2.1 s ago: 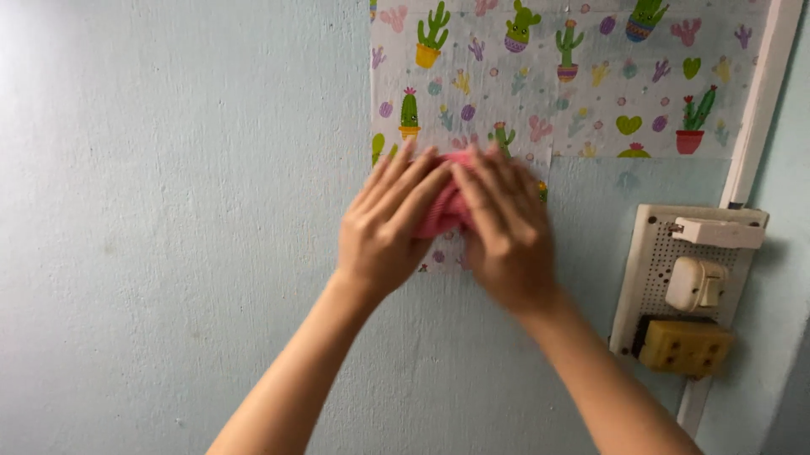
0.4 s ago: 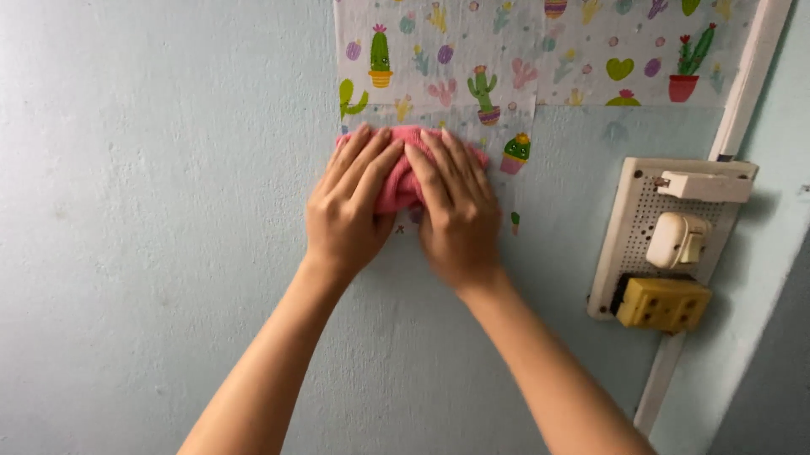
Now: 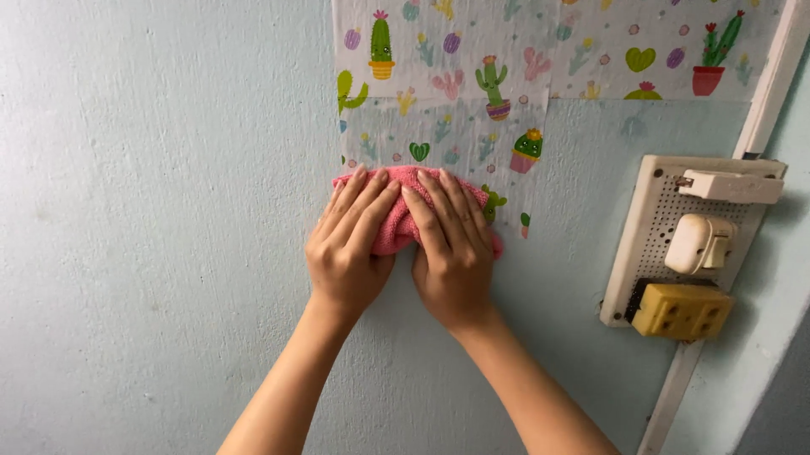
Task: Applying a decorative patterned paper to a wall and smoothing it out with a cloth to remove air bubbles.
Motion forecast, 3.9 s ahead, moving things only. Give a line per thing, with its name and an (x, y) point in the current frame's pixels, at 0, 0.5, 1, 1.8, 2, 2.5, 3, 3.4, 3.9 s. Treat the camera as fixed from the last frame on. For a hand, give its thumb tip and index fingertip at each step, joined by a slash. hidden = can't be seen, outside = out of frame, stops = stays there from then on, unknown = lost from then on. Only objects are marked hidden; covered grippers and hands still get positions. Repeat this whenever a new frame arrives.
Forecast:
pink cloth: (405, 210) (398, 273) (458, 207) (476, 225) (472, 251) (462, 308) (435, 184) (431, 196) (422, 253)
left hand: (392, 210)/(402, 183) (390, 275)/(396, 249) (461, 214)/(472, 176) (471, 228)/(479, 199) (465, 254)/(474, 229) (453, 313)/(468, 287) (437, 193)/(435, 150) (423, 203)/(433, 163) (419, 259)/(430, 225)
right hand: (426, 220)/(403, 185) (419, 280)/(394, 252) (488, 225)/(479, 177) (495, 235)/(481, 202) (491, 262)/(477, 232) (477, 313)/(467, 289) (443, 195)/(443, 152) (443, 210)/(436, 167) (440, 264)/(428, 229)

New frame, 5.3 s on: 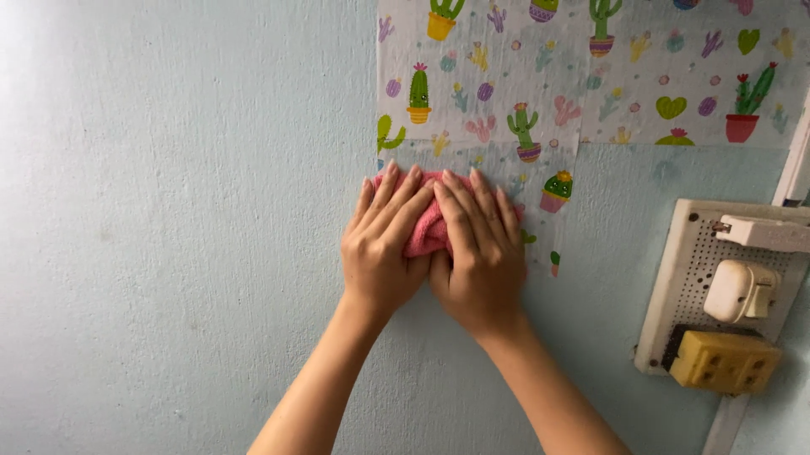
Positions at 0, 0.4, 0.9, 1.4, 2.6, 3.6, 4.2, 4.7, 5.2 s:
pink cloth: (432, 214) (425, 268) (421, 339) (529, 202) (499, 345) (473, 240) (467, 320) (448, 214) (431, 239)
left hand: (437, 222)/(433, 184) (428, 276)/(428, 240) (417, 352)/(424, 311) (528, 213)/(538, 165) (487, 349)/(511, 315) (465, 240)/(476, 209) (451, 325)/(468, 293) (435, 217)/(443, 169) (433, 246)/(431, 208)
right hand: (447, 230)/(435, 182) (437, 285)/(426, 244) (438, 353)/(423, 314) (540, 217)/(539, 171) (498, 354)/(502, 322) (501, 254)/(482, 213) (491, 337)/(469, 300) (469, 231)/(454, 185) (452, 254)/(433, 213)

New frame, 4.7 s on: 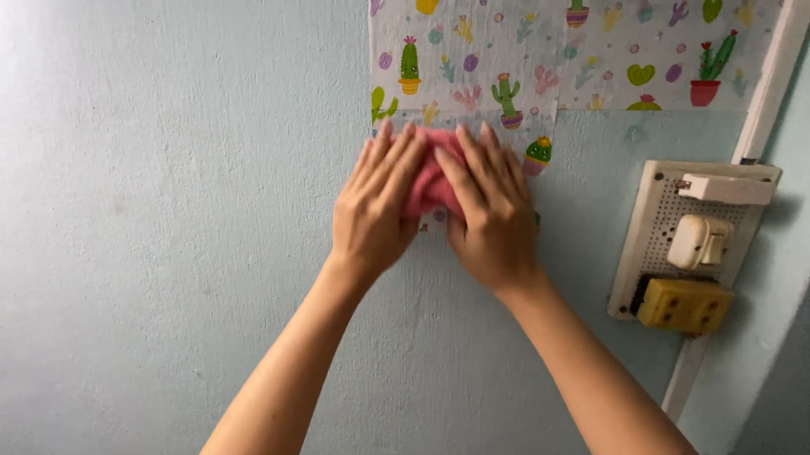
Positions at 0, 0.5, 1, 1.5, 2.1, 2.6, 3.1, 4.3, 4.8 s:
pink cloth: (433, 173) (419, 197) (411, 256) (421, 265) (490, 145) (483, 178) (474, 251) (401, 168) (392, 229)
left hand: (423, 176)/(428, 134) (422, 203)/(419, 169) (409, 261)/(414, 232) (412, 271)/(425, 237) (478, 156)/(493, 110) (466, 189)/(484, 146) (461, 257)/(473, 224) (391, 177)/(393, 134) (382, 235)/(388, 198)
right hand: (452, 188)/(437, 147) (439, 210)/(421, 174) (431, 269)/(411, 238) (448, 284)/(424, 252) (513, 162)/(505, 115) (501, 193)/(492, 153) (501, 266)/(485, 231) (436, 194)/(412, 143) (424, 250)/(398, 209)

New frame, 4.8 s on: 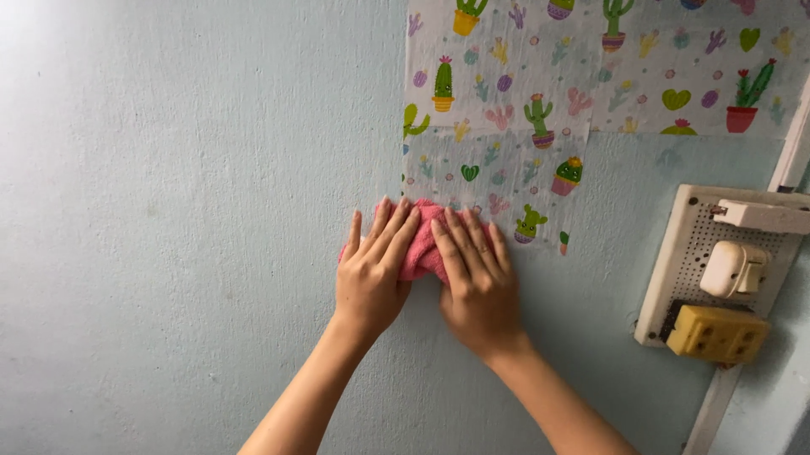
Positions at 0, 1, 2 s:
pink cloth: (423, 241) (524, 188) (539, 264)
left hand: (412, 247)/(421, 211) (507, 208)/(526, 156) (513, 274)/(534, 239)
right hand: (454, 263)/(431, 222) (541, 201)/(538, 161) (563, 278)/(545, 246)

